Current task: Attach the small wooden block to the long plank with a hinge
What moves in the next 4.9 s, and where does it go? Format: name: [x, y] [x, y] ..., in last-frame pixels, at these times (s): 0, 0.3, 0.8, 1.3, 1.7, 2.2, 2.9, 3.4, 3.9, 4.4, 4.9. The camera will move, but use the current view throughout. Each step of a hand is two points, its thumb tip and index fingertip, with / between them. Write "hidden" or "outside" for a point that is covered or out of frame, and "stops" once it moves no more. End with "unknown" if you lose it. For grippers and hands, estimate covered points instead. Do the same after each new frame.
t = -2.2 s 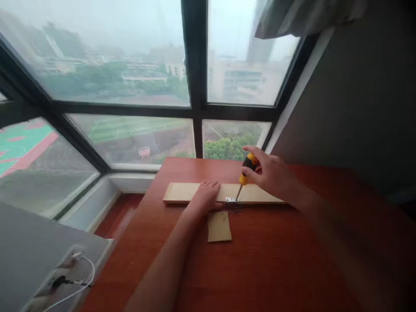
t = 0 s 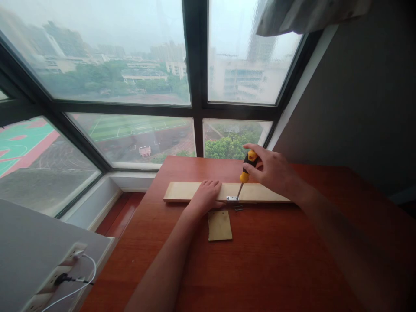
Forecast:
right hand: [246, 165]/[243, 147] [245, 162]/[245, 149] [243, 163]/[245, 149] [243, 162]/[245, 149] [243, 164]/[245, 148] [244, 164]/[242, 150] [243, 163]/[243, 152] [240, 163]/[253, 155] [246, 164]/[245, 150] [244, 163]/[240, 151] [244, 162]/[245, 150]

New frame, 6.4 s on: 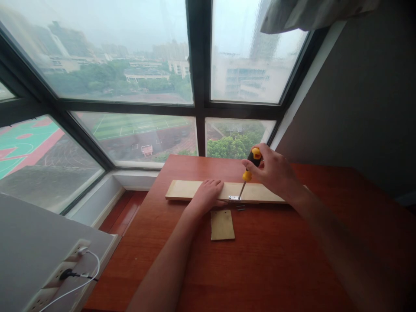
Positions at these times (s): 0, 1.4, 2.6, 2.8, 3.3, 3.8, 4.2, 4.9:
yellow and black screwdriver: [248, 173] [249, 174] [236, 176] stops
right hand: [245, 161]/[251, 154] [248, 159]/[252, 151] [236, 167]/[232, 149] [236, 163]/[238, 146] [238, 164]/[236, 144] [239, 165]/[233, 146] [233, 163]/[239, 150] [238, 166]/[236, 149]

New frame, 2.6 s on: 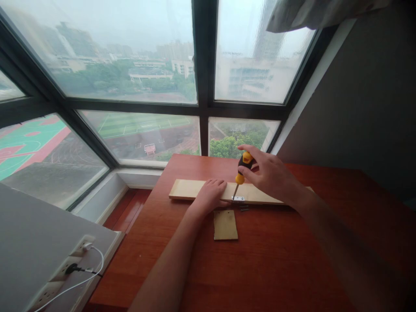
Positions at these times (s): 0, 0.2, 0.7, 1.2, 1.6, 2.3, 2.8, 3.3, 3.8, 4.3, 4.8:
right hand: [241, 167]/[237, 149] [240, 163]/[242, 146] [242, 164]/[241, 144] [243, 165]/[237, 146] [237, 163]/[243, 150] [242, 166]/[240, 149] [236, 162]/[247, 159] [247, 167]/[234, 149] [241, 164]/[240, 148] [240, 167]/[242, 151] [236, 166]/[248, 160]

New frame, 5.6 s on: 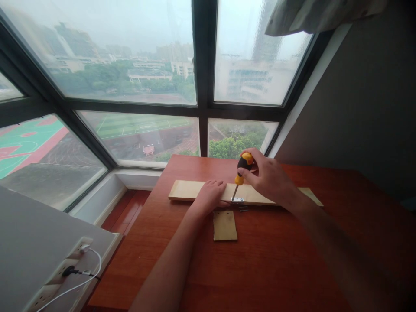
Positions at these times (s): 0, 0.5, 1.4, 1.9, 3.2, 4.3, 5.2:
yellow and black screwdriver: [240, 177] [242, 178] [252, 161] [269, 200] [255, 204] [254, 201] [257, 197]
small wooden block: [225, 225] [225, 225] [225, 225] [225, 225] [227, 224] [239, 224] [239, 216]
left hand: [227, 206]/[228, 189] [227, 206]/[227, 189] [227, 207]/[227, 188] [223, 206]/[219, 198] [224, 228]/[225, 208] [239, 220]/[239, 215] [239, 217]/[240, 206]
right hand: [241, 169]/[241, 158] [240, 169]/[246, 160] [266, 154]/[273, 155] [261, 202]/[260, 204] [255, 210]/[251, 210] [249, 204]/[248, 206] [250, 201]/[250, 203]

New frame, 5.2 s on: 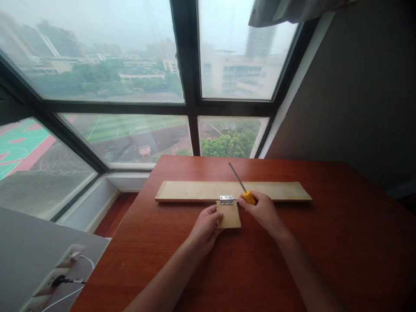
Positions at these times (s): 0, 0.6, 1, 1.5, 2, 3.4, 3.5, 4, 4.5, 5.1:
yellow and black screwdriver: [247, 195] [240, 194] [238, 195] [238, 196] [244, 195] [240, 205] [241, 205] [242, 207] [254, 203] [238, 191]
right hand: [240, 199]/[240, 202] [234, 199]/[236, 203] [233, 199]/[236, 203] [233, 199]/[238, 206] [237, 197]/[238, 203] [238, 210]/[233, 211] [237, 210]/[234, 212] [241, 213]/[241, 215] [249, 207]/[249, 210] [233, 198]/[233, 201]

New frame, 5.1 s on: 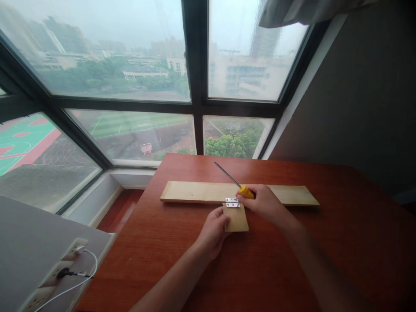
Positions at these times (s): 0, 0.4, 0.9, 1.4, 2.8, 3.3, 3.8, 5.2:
yellow and black screwdriver: [243, 191] [230, 196] [227, 198] [232, 190] [256, 191] [253, 193] [246, 196] [260, 193]
small metal screw: [238, 200] [235, 202] [232, 204] [229, 205] stops
right hand: [239, 197]/[238, 201] [232, 202]/[236, 206] [232, 203]/[232, 205] [230, 196]/[235, 198] [261, 180]/[262, 181] [255, 187]/[260, 183] [250, 191]/[255, 183] [271, 188]/[266, 176]

